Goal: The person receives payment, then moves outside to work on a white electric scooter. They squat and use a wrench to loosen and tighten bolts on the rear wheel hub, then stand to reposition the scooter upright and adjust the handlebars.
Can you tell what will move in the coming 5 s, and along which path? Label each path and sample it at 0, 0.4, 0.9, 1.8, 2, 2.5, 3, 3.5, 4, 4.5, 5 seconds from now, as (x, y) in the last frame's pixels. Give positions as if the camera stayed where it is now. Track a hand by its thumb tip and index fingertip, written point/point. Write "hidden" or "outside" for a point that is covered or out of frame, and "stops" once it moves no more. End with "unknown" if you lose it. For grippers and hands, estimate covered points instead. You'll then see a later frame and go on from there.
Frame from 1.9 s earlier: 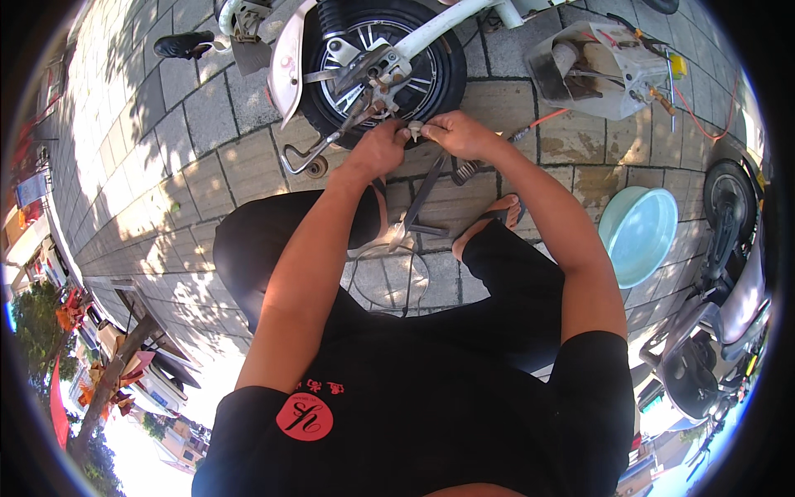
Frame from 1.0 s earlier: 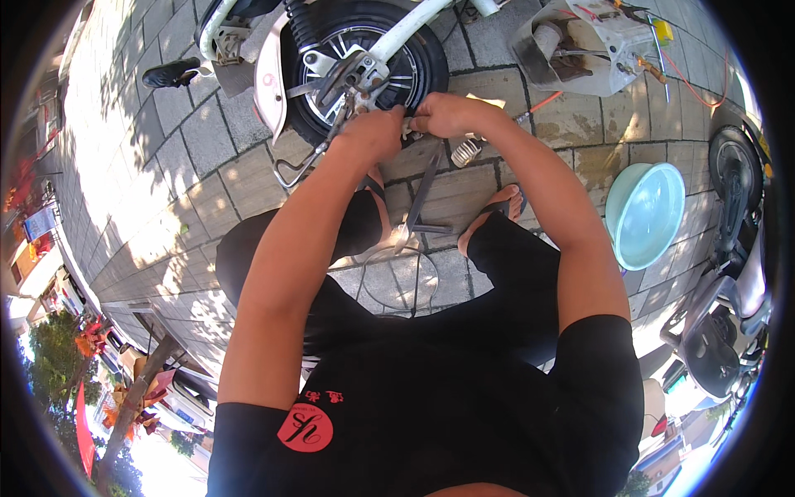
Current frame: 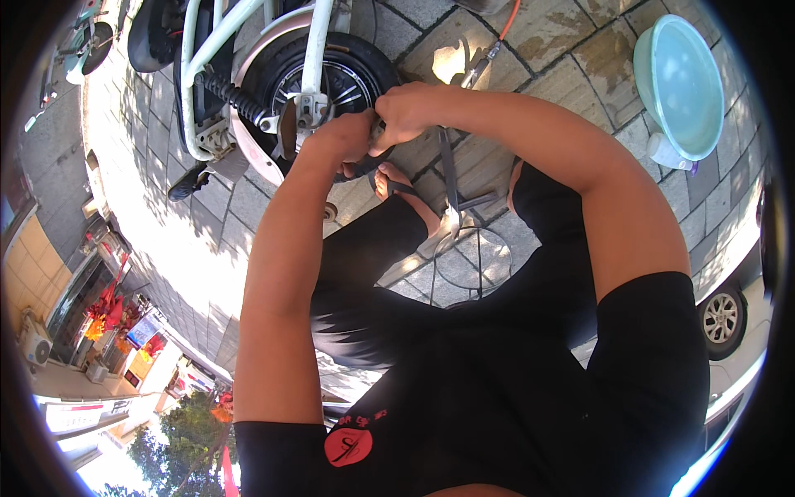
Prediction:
tire inflator with gauge and air hose: (466, 84) (449, 123) (452, 118) (465, 158) (466, 147) (463, 135) stops
left hand: (359, 147)/(375, 125) (358, 146)/(375, 123) (374, 146)/(372, 130) (385, 135)/(375, 131) (387, 136)/(373, 135) (390, 138)/(375, 129) (390, 136)/(374, 129) (389, 137)/(374, 130) (388, 135)/(374, 134) (385, 136)/(375, 132) (391, 141)/(374, 132)
right hand: (379, 156)/(397, 127) (381, 138)/(403, 126) (440, 97)/(443, 93) (535, 144)/(528, 125) (532, 145)/(531, 125) (531, 137)/(532, 119) (533, 133)/(532, 119) (535, 136)/(532, 117) (534, 138)/(532, 119) (529, 157)/(531, 116) (529, 149)/(532, 117)

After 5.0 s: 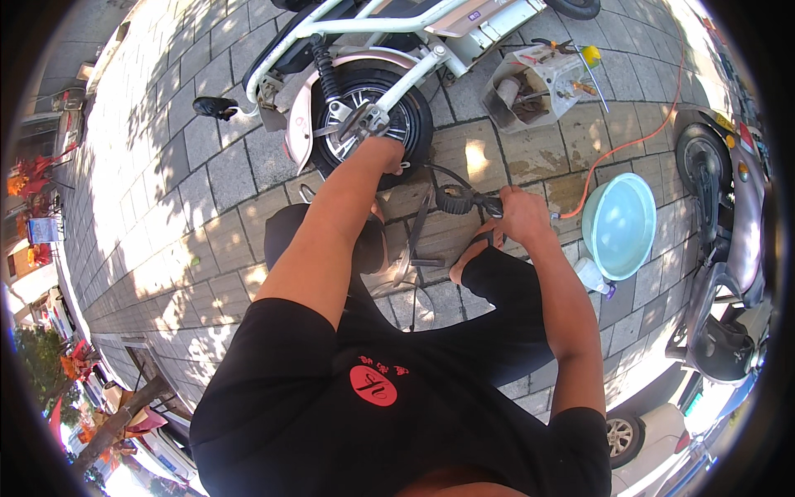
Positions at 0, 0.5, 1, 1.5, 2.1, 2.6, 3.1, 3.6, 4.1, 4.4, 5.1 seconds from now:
tire inflator with gauge and air hose: (456, 199) (456, 200) (456, 200) (455, 200) (461, 203) (479, 209) (440, 205) (435, 206) (415, 188) (410, 187) (403, 186)
left hand: (401, 178)/(389, 167) (400, 171)/(389, 166) (400, 171)/(391, 167) (401, 177)/(389, 168) (401, 173)/(391, 171) (383, 184)/(369, 183) (363, 179)/(368, 174) (374, 178)/(385, 183) (383, 177)/(387, 175) (381, 176)/(386, 173) (373, 178)/(379, 175)
right hand: (497, 223)/(507, 203) (496, 223)/(507, 203) (496, 224)/(507, 203) (501, 219)/(507, 204) (505, 222)/(503, 196) (511, 211)/(499, 183) (442, 187)/(446, 165) (422, 179)/(418, 175) (409, 187)/(405, 188) (401, 191)/(401, 192) (398, 184)/(393, 186)

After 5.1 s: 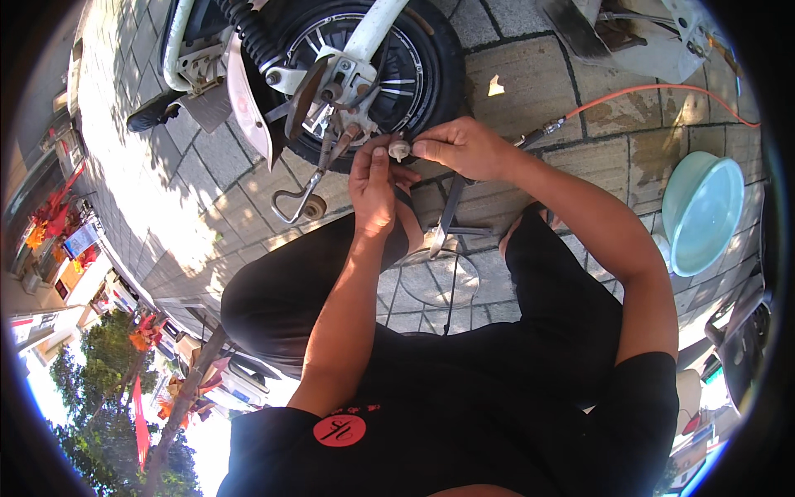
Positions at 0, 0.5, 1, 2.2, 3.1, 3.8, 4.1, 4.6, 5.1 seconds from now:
tire inflator with gauge and air hose: (429, 150) (421, 163) (422, 179) (478, 235) (467, 226) (485, 268) (451, 269) (399, 250) (391, 240)
small valve core tool: hidden hidden hidden hidden hidden (592, 60) (443, 122) (436, 129) (434, 126)
left hand: (379, 151)/(389, 139) (379, 151)/(390, 138) (412, 177)/(413, 157) (432, 239)/(432, 216) (455, 261)/(453, 244) (462, 246)/(463, 227) (466, 243)/(465, 220) (445, 255)/(446, 242) (401, 142)/(409, 126)
right hand: (417, 160)/(412, 156) (426, 174)/(419, 164) (434, 185)/(428, 167) (671, 55)/(673, 55) (681, 46)/(686, 36) (584, 75)/(600, 63) (439, 136)/(444, 121) (428, 134)/(442, 125) (434, 126)/(441, 119)

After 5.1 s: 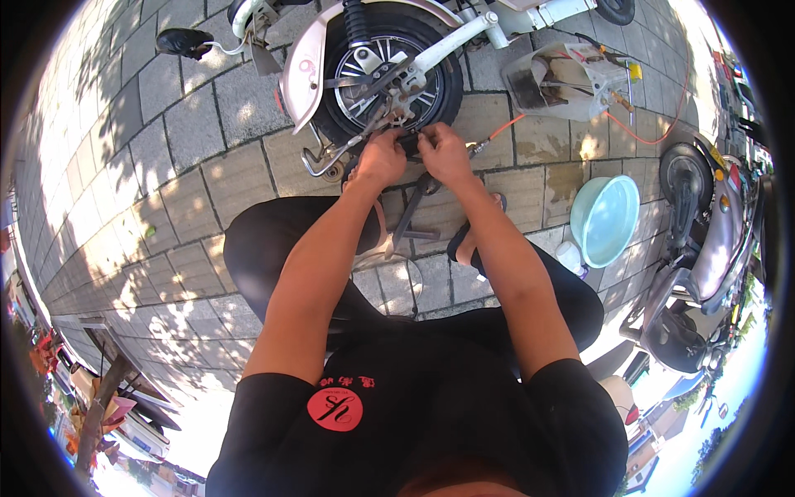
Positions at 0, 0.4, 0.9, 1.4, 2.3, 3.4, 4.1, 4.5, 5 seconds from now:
tire inflator with gauge and air hose: (430, 181) (435, 182) (467, 170) (467, 170) (467, 170) (522, 229) (521, 219) (512, 219) (512, 219)
left hand: (396, 142)/(401, 134) (404, 146)/(411, 132) (401, 149)/(412, 134) (404, 150)/(414, 133) (402, 123)/(403, 130) (438, 257)/(450, 229) (430, 243)/(445, 209) (429, 242)/(438, 208) (428, 241)/(428, 195)
right hand: (422, 136)/(427, 133) (420, 141)/(426, 137) (419, 143)/(427, 139) (413, 143)/(421, 138) (455, 197)/(459, 185) (559, 223)/(556, 195) (556, 215)/(555, 193) (552, 211)/(544, 184) (553, 211)/(548, 189)

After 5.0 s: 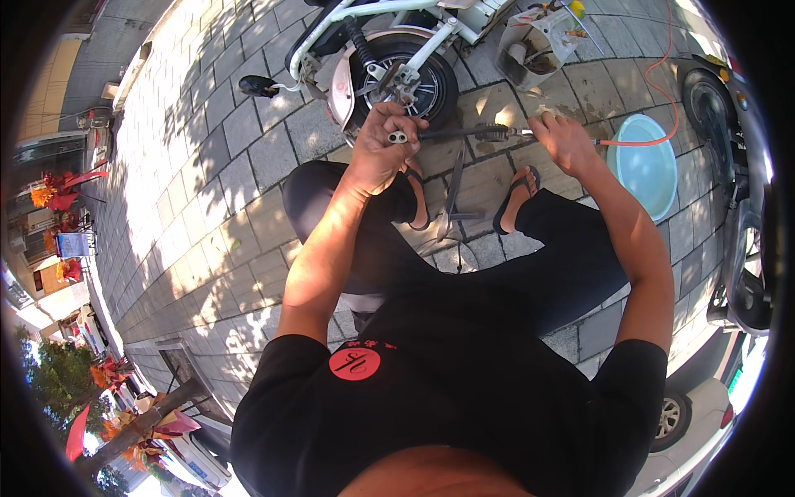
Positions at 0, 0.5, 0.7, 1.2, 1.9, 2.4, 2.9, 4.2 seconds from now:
tire inflator with gauge and air hose: (492, 132) (494, 140) (494, 143) (448, 148) (447, 155) (443, 157) (460, 194) (490, 161)
left hand: (417, 147)/(403, 111) (425, 147)/(415, 114) (427, 148)/(418, 115) (431, 155)/(429, 122) (429, 160)/(422, 121) (434, 166)/(435, 128) (439, 142)/(443, 141) (415, 127)/(419, 126)
right hand: (551, 139)/(534, 119) (551, 144)/(537, 129) (550, 146)/(537, 132) (468, 156)/(452, 133) (444, 166)/(449, 143) (448, 169)/(449, 162) (452, 161)/(452, 147) (438, 128)/(439, 128)

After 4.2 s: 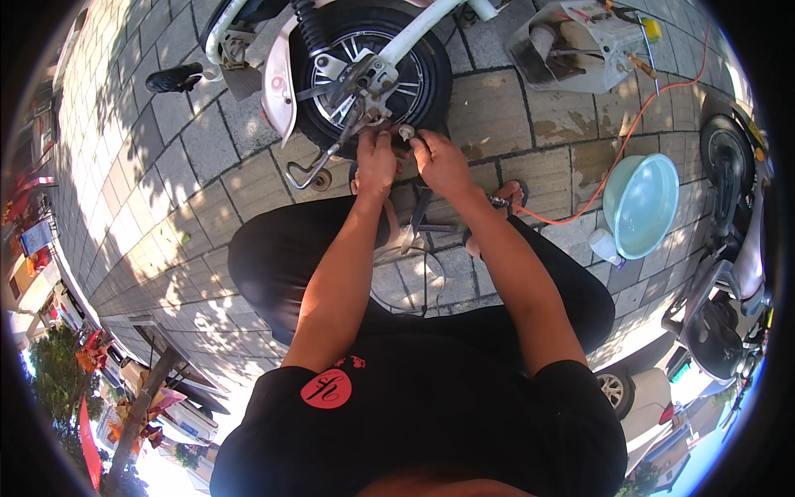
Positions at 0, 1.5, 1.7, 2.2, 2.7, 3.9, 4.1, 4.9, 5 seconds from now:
tire inflator with gauge and air hose: (478, 199) (425, 132) (441, 156) (439, 157) (451, 168) (476, 164) (477, 165) (477, 185) (477, 191)
left hand: (384, 131)/(390, 126) (398, 127)/(399, 128) (400, 126)/(399, 127) (400, 127)/(398, 126) (400, 126)/(397, 126) (409, 121)/(405, 121) (410, 120)/(406, 119) stops
right hand: (416, 141)/(418, 136) (406, 137)/(414, 134) (414, 133)/(415, 136) (458, 179)/(472, 173) (477, 188)/(490, 200) (502, 189)/(518, 197) (504, 188)/(520, 198) (499, 196)/(509, 206) (500, 200)/(507, 207)

